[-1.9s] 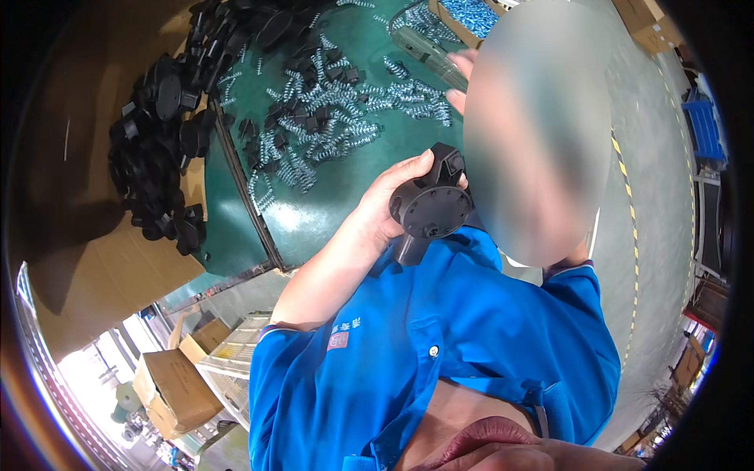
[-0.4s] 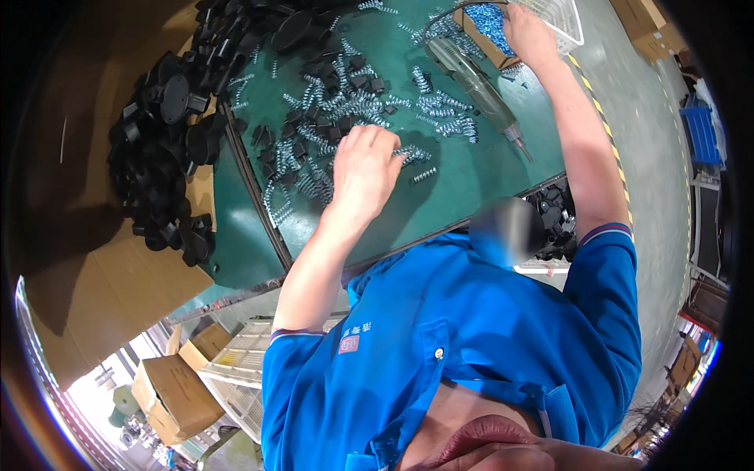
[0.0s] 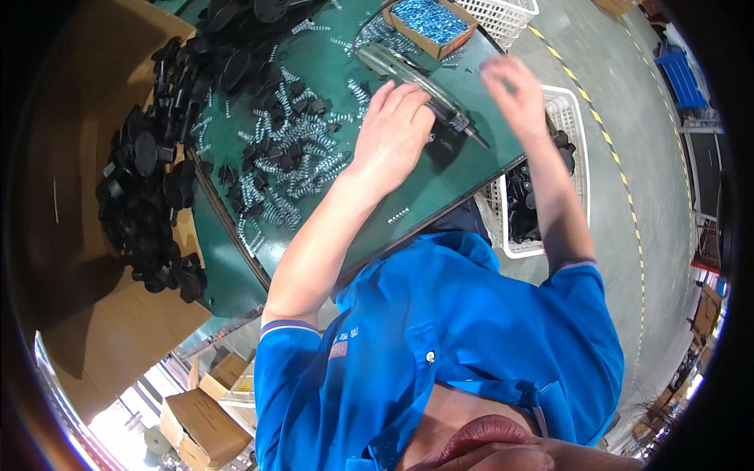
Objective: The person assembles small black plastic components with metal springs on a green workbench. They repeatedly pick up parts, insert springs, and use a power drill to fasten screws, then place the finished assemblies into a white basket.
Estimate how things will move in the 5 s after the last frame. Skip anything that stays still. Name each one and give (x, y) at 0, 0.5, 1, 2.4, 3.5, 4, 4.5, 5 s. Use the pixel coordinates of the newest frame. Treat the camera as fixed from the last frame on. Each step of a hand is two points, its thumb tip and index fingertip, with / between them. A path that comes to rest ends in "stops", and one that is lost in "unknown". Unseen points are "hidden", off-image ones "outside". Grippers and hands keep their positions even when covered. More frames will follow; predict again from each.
electric screwdriver: (412, 82) (422, 93) stops
round black plastic housing: hidden hidden hidden hidden hidden hidden (344, 223) (353, 208)
small black plastic button: hidden hidden hidden (382, 129) (363, 155) (418, 147) (431, 149) (406, 168)
metal coil spring: hidden hidden hidden (364, 140) (349, 160) (402, 151) (417, 155) (393, 174)
left hand: (424, 134)/(424, 121) (451, 132)/(456, 121) (457, 138)/(459, 125) (352, 142)/(353, 139) (343, 153)/(373, 160) (267, 66)/(271, 60) (331, 267)/(337, 262) (374, 209)/(343, 176)
right hand: (484, 81)/(485, 73) (500, 162)/(501, 159) (502, 161)/(504, 157) (388, 141)/(383, 120) (362, 168)/(354, 144) (414, 157)/(413, 137) (430, 158)/(424, 140) (404, 179)/(401, 162)

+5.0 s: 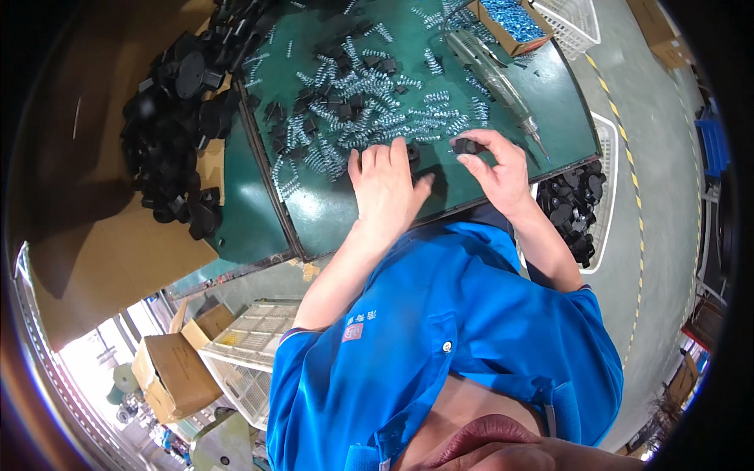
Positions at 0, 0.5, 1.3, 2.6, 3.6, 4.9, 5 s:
electric screwdriver: (495, 82) (495, 82) (495, 82) (564, 136) (539, 142) (493, 48) (493, 48)
round black plastic housing: (401, 174) (433, 206) (422, 196) (408, 180) (408, 183) hidden hidden
small black plastic button: (467, 146) (452, 157) (454, 169) (453, 171) (454, 172) hidden hidden
metal coil spring: (452, 148) (435, 156) hidden hidden hidden hidden hidden
left hand: (420, 180)/(399, 140) (414, 160)/(436, 146) (441, 190)/(439, 163) (443, 188)/(448, 163) (451, 188)/(448, 166) (413, 86)/(414, 82) (420, 87)/(422, 82)
right hand: (462, 156)/(463, 139) (440, 170)/(448, 145) (452, 185)/(460, 166) (515, 160)/(534, 94) (462, 178)/(485, 97) (525, 24)/(529, 23) (524, 19)/(527, 18)

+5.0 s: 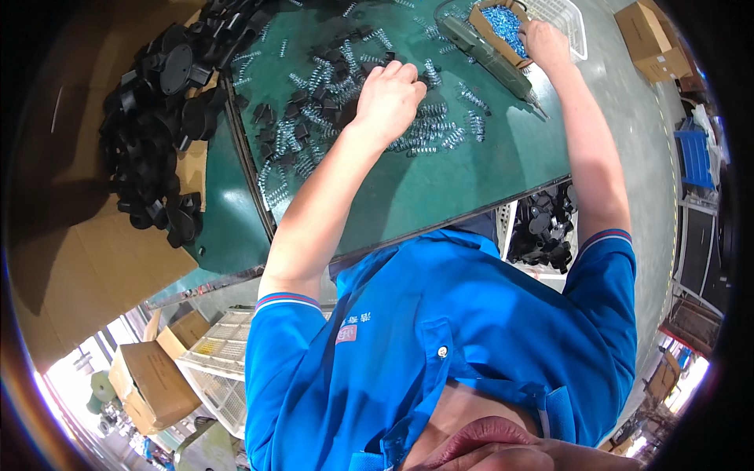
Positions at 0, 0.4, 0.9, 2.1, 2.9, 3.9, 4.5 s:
round black plastic housing: (200, 115) (200, 115) (200, 115) (200, 115) (200, 115) (200, 115) (229, 127)
small black plastic button: hidden (404, 62) (404, 62) (404, 62) (435, 120) (386, 131) (441, 145)
metal coil spring: hidden hidden hidden (360, 120) (418, 124) (374, 138) (424, 147)
left hand: (415, 95)/(418, 91) (410, 107)/(406, 97) (397, 98)/(394, 84) (366, 121)/(365, 113) (410, 124)/(416, 121) (265, 110)/(243, 95) (262, 134)/(229, 112)
right hand: (521, 33)/(524, 33) (526, 32)/(526, 33) (547, 127)/(550, 123) (424, 75)/(423, 65) (439, 133)/(430, 107) (387, 142)/(386, 120) (439, 156)/(437, 134)

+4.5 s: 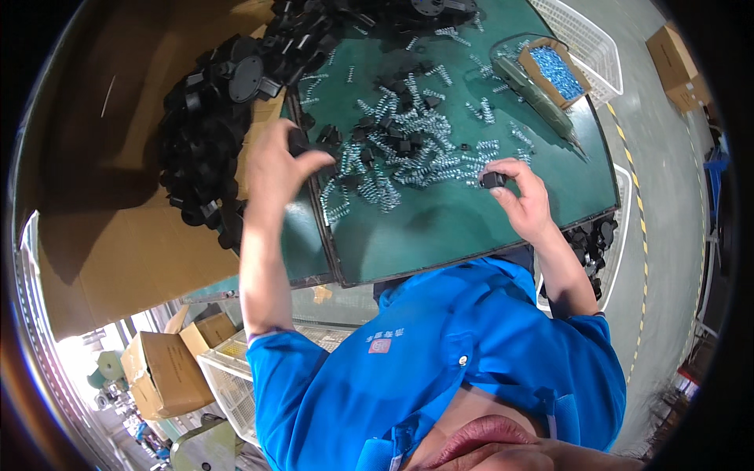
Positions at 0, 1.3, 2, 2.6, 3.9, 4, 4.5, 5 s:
electric screwdriver: (538, 101) (538, 101) (538, 101) (533, 91) (614, 204) (611, 203) stops
round black plastic housing: (298, 144) (485, 242) (474, 232) (461, 214) stops
small black plastic button: (494, 180) (507, 202) (504, 212) (494, 210) (503, 211) stops
left hand: (330, 155)/(299, 130) (472, 208)/(485, 188) (492, 226)/(491, 201) (489, 227)/(492, 200) (491, 225)/(496, 204) stops
right hand: (491, 190)/(491, 170) (497, 211)/(508, 187) (500, 218)/(505, 204) (532, 123)/(545, 102) (572, 223)/(588, 148) (568, 222)/(584, 148) (564, 221)/(582, 146) (562, 220)/(577, 147)

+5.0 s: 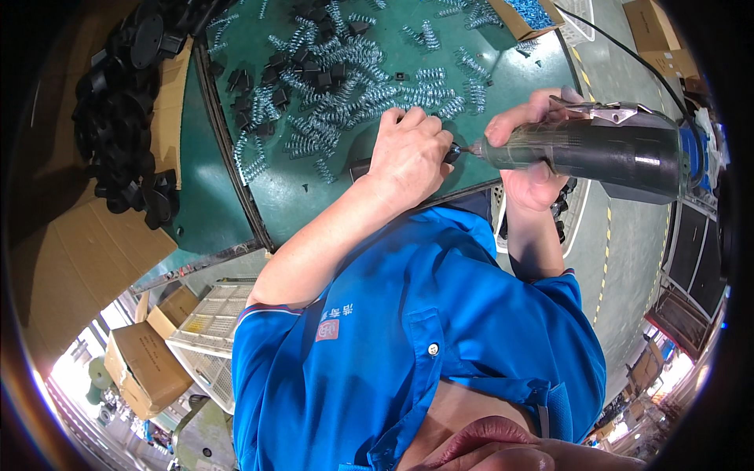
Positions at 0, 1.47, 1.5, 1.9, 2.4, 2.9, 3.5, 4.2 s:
electric screwdriver: (589, 151) (489, 66) (490, 66) (499, 69) (499, 69) (499, 69) (496, 68) (520, 102)
round black plastic housing: (398, 157) (443, 192) (445, 192) (505, 212) hidden hidden hidden hidden
small black plastic button: (451, 152) (471, 148) (473, 148) hidden hidden hidden hidden hidden
left hand: (442, 170)/(445, 145) (440, 126)/(474, 147) (438, 124)/(477, 146) (504, 154)/(516, 168) (456, 202)/(460, 192) (321, 182)/(327, 169) (509, 113)/(524, 106) (536, 152)/(544, 144)
right hand: (532, 172)/(553, 80) (492, 96)/(505, 57) (496, 96)/(510, 58) (544, 185)/(521, 158) (556, 42)/(548, 30) (534, 2)/outside (570, 154)/(572, 143) (547, 183)/(546, 175)

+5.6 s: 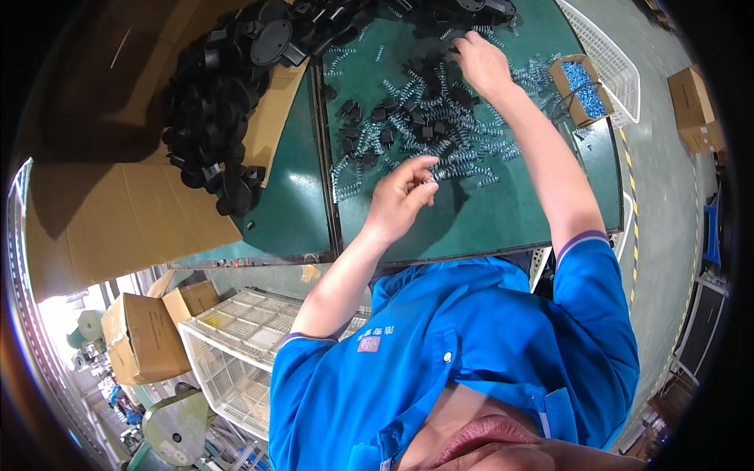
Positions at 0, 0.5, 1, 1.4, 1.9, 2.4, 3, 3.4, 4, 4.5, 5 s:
round black plastic housing: (240, 192) (240, 192) (240, 192) (240, 192) (240, 192) (244, 179) (485, 230) (482, 228) (480, 226) (503, 220) (493, 206)
small black plastic button: hidden (492, 183) (503, 199) (469, 206) (430, 202) (463, 196) (512, 192) (514, 197) (506, 191) (534, 212) (520, 205)
metal coil spring: (429, 180) (482, 185) (460, 194) (441, 201) (417, 210) (448, 201) hidden hidden hidden hidden hidden
left hand: (431, 188)/(435, 166) (480, 185)/(480, 178) (487, 191)/(496, 193) (447, 195)/(468, 206) (385, 208)/(370, 193) (269, 174)/(254, 154) (477, 188)/(488, 166) (488, 205)/(491, 179) (489, 203)/(493, 178) (520, 213)/(522, 195) (517, 224)/(518, 196)
right hand: (458, 57)/(456, 47) (499, 178)/(489, 170) (524, 212)/(529, 168) (477, 217)/(467, 191) (425, 213)/(427, 195) (458, 204)/(462, 187) (503, 197)/(522, 182) (509, 210)/(519, 189) (501, 204)/(508, 183) (525, 216)/(536, 203) (527, 217)/(539, 216)

